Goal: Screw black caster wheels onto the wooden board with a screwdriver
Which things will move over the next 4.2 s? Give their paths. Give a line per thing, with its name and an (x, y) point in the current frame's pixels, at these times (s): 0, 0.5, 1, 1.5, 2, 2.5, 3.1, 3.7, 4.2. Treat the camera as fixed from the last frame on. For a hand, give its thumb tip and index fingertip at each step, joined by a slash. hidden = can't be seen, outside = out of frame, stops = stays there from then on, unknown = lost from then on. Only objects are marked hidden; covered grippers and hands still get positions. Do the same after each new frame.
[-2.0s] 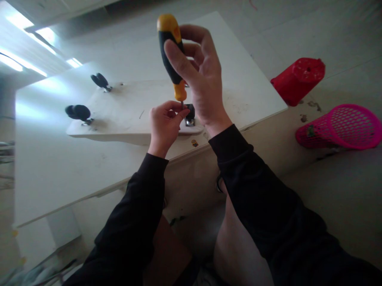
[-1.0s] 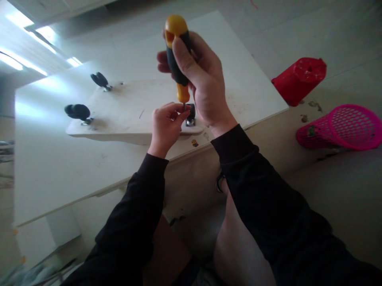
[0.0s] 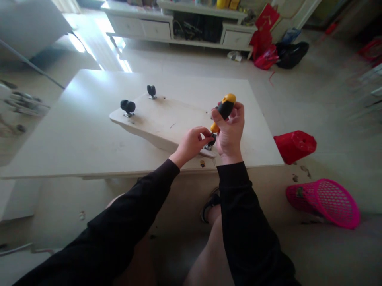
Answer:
yellow and black screwdriver: (223, 112) (227, 116) (222, 114) (225, 115) (248, 119) (232, 147) (226, 155) (205, 168) (182, 167)
light wooden board: (166, 124) (166, 124) (166, 124) (166, 124) (166, 124) (169, 126) (176, 124) (194, 119) (177, 117)
left hand: (212, 139)/(210, 139) (210, 143)/(211, 140) (213, 140)/(212, 141) (211, 141)/(213, 141) (186, 134)/(188, 130) (178, 141)/(164, 125) (185, 137)/(172, 123) (169, 134)/(168, 127) (165, 148)/(161, 151)
right hand: (213, 109)/(226, 106) (218, 112)/(234, 109) (217, 111)/(229, 107) (220, 112)/(234, 110) (265, 110)/(255, 110) (230, 135)/(231, 137) (223, 141)/(222, 144) (200, 153)/(201, 157) (176, 150)/(180, 154)

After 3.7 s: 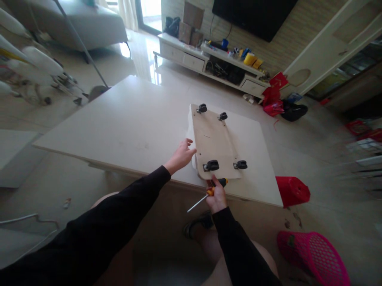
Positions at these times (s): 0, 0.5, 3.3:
yellow and black screwdriver: (214, 189) (193, 182) (217, 176)
light wooden board: (215, 143) (203, 138) hidden
left hand: (194, 151)/(193, 144) (187, 161)/(183, 163) unknown
right hand: (213, 173)/(212, 178) (194, 166)/(195, 170) (216, 179)/(212, 175)

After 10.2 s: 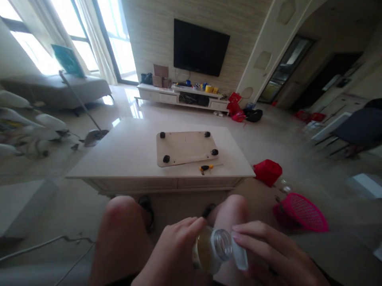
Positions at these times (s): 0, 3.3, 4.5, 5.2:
yellow and black screwdriver: (208, 168) (208, 168) (187, 143) (178, 144)
left hand: (205, 269)/(202, 248) (185, 183)/(187, 182) (172, 162)/(167, 156) (160, 162)/(165, 156)

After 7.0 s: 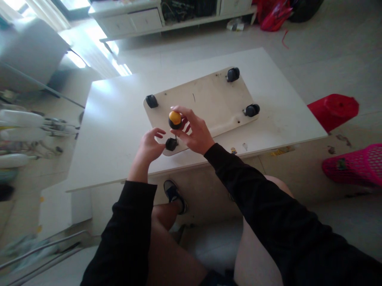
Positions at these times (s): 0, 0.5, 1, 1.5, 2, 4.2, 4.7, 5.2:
left hand: (164, 146)/(165, 135) (175, 146)/(175, 135) (168, 146)/(171, 135) (173, 144)/(175, 135) (172, 138)/(174, 133) (175, 135)/(174, 133) (174, 135)/(174, 132) unknown
right hand: (172, 130)/(169, 111) (173, 128)/(168, 108) (173, 124)/(168, 108) (177, 120)/(170, 108) (178, 117)/(173, 104) (165, 128)/(163, 110) stops

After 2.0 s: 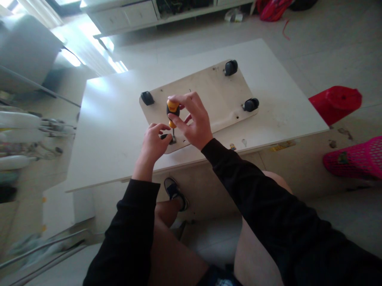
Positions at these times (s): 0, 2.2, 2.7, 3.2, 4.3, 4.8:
yellow and black screwdriver: (173, 114) (166, 116) (163, 116) (163, 117) (169, 111) (169, 112)
right hand: (173, 113)/(168, 100) (160, 125)/(158, 107) (159, 126)/(161, 109) (161, 126)/(161, 110) (169, 122)/(159, 99) (170, 116)/(159, 99)

